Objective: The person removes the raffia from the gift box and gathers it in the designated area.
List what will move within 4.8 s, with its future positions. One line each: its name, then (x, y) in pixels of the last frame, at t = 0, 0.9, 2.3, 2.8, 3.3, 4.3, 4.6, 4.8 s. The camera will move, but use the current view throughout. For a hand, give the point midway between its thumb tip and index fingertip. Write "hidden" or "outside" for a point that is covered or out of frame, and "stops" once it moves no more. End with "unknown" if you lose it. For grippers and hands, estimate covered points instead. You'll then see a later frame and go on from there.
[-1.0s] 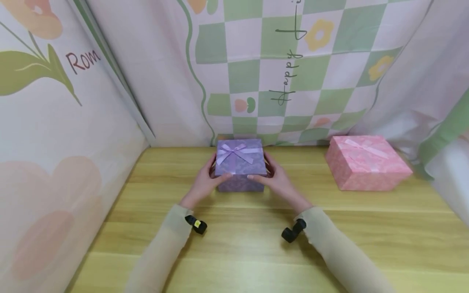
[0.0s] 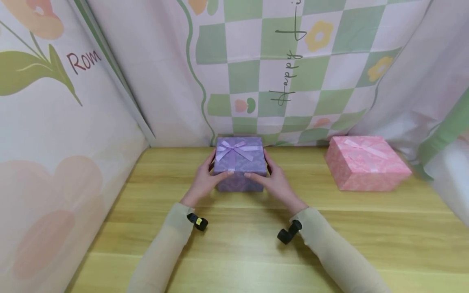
purple gift box lid with bow: (240, 155) (227, 133) (181, 137) (168, 153) (176, 167) stops
left hand: (233, 159) (211, 141) (161, 142) (147, 157) (159, 173) (162, 158) (186, 154) (205, 155)
right hand: (266, 160) (263, 143) (216, 143) (196, 161) (201, 173) (195, 168) (206, 161) (223, 152)

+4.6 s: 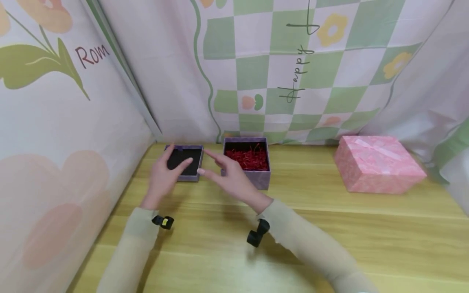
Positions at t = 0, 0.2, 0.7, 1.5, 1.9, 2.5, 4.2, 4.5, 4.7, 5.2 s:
bunch of red raffia: (248, 160) (248, 160) (248, 160) (234, 157) (233, 159) (233, 159) (233, 157) (230, 186) (231, 204) (225, 223)
left hand: (192, 151) (211, 152) (241, 154) (243, 154) (243, 154) (243, 153) (242, 155) (234, 153) (241, 154) (243, 153)
right hand: (212, 159) (229, 150) (254, 139) (244, 159) (243, 162) (247, 167) (238, 150) (234, 179) (233, 196) (232, 219)

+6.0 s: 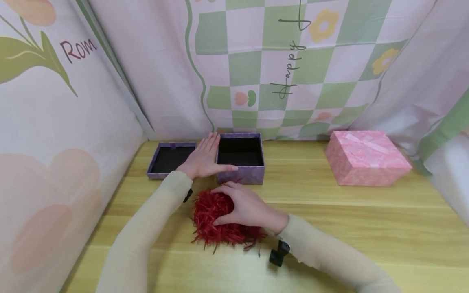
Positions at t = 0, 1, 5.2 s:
left hand: (237, 150) (237, 150) (356, 157)
right hand: (222, 207) (253, 178) (402, 158)

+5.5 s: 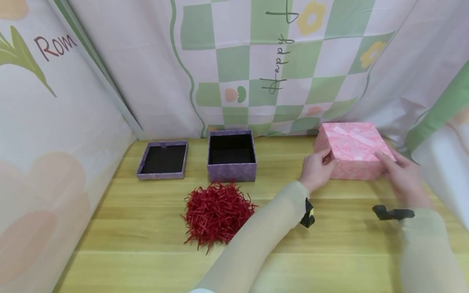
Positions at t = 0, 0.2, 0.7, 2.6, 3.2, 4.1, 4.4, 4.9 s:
pink gift box lid with ribbon: (356, 142) (355, 141) (355, 139) (380, 152) (321, 137) (288, 159) stops
left hand: (345, 152) (346, 150) (345, 149) (358, 153) (305, 142) (281, 161) (280, 162) (301, 153)
right hand: (390, 150) (389, 148) (390, 144) (429, 155) (361, 146) (323, 163) (320, 162) (372, 138)

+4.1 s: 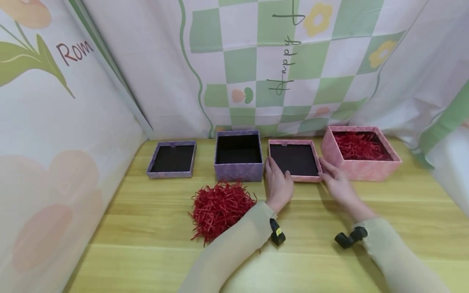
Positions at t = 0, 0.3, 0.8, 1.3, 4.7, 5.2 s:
pink gift box base: (361, 162) (361, 162) (361, 162) (356, 161) (357, 181) (359, 185)
bunch of red raffia: (359, 146) (359, 146) (359, 146) (359, 146) (373, 169) (368, 162)
left hand: (287, 162) (286, 163) (308, 153) (317, 151) (373, 174) (366, 162)
right hand: (330, 164) (328, 163) (381, 139) (379, 144) (379, 169) (384, 168)

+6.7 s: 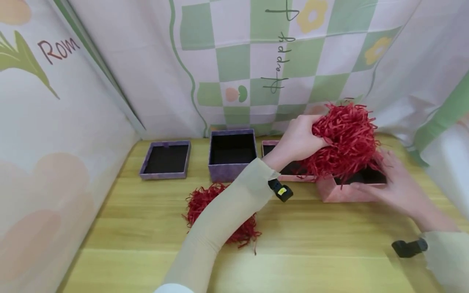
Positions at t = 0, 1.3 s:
pink gift box base: (350, 186) (353, 163)
bunch of red raffia: (344, 142) (318, 215)
left hand: (342, 135) (319, 202)
right hand: (369, 165) (378, 148)

